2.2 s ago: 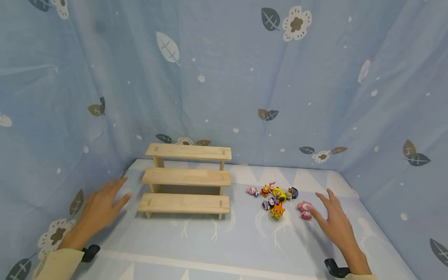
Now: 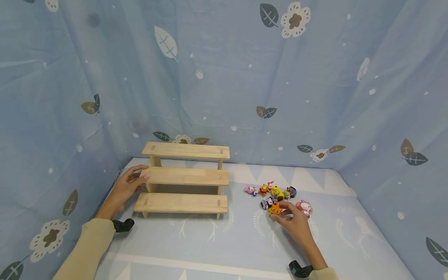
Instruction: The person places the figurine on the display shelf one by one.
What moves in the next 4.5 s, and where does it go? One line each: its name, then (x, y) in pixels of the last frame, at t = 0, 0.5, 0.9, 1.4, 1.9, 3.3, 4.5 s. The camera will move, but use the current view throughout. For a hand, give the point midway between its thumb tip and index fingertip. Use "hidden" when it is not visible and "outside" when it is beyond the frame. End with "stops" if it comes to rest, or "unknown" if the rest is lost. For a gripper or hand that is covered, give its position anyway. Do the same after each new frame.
yellow figurine with orange spiky hat: (275, 210) (276, 209) (275, 204) (271, 197) (266, 191) (236, 171) (204, 157)
right hand: (273, 211) (273, 210) (272, 205) (269, 198) (265, 190) (234, 170) (200, 156)

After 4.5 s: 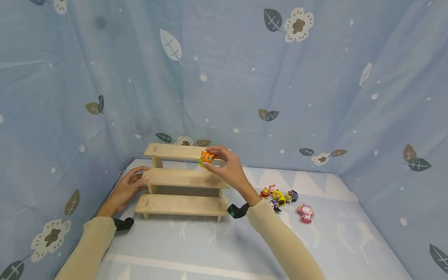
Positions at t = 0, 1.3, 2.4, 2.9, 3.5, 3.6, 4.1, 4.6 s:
yellow figurine with orange spiky hat: (206, 159) (171, 145) (165, 144) stops
right hand: (203, 158) (166, 143) (171, 141) (211, 148) (257, 168) (264, 173) (292, 193) (302, 200)

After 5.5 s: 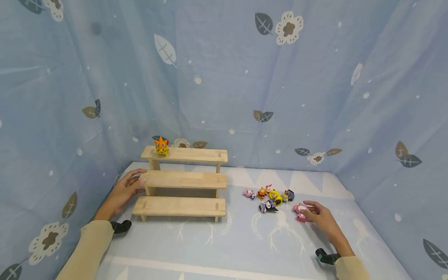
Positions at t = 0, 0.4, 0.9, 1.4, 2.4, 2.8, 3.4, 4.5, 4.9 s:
pink hooded bunny figurine: (302, 212) (301, 219) (302, 210) (302, 201) (291, 191) (286, 188) (272, 179) (246, 166) (232, 162)
right hand: (301, 207) (298, 213) (299, 206) (300, 197) (290, 189) (284, 186) (270, 178) (244, 166) (229, 162)

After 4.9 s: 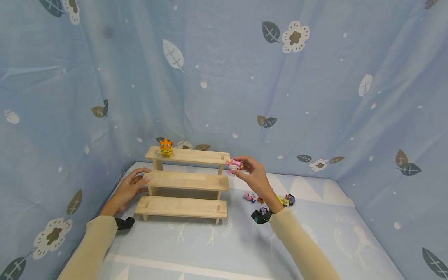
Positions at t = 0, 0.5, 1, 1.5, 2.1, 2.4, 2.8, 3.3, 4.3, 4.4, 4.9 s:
pink hooded bunny figurine: (234, 166) (224, 160) (206, 153) (192, 150) stops
right hand: (232, 165) (222, 159) (203, 152) (188, 150) (185, 150) (185, 150) (189, 148) (215, 149) (269, 185) (273, 189) (280, 196)

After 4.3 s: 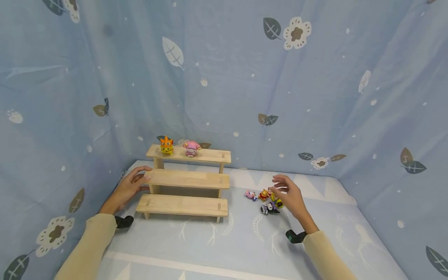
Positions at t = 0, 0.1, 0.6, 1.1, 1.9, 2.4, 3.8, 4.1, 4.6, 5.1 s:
yellow Pikachu figurine with dark outfit: (277, 201) (277, 201) (277, 201) (277, 201) (277, 201) (277, 199) (281, 187) (278, 185) (272, 181) (264, 175)
right hand: (270, 183) (274, 187) (281, 194) (286, 196) (277, 193) (273, 196) (279, 184) (276, 181) (270, 177) (263, 172)

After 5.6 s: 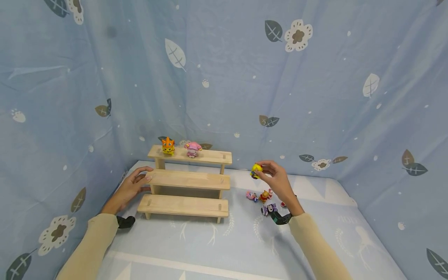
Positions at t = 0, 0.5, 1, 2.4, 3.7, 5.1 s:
yellow Pikachu figurine with dark outfit: (257, 171) (247, 165) (237, 161) (216, 152) stops
right hand: (255, 168) (245, 162) (235, 157) (213, 149) (266, 169) (293, 193)

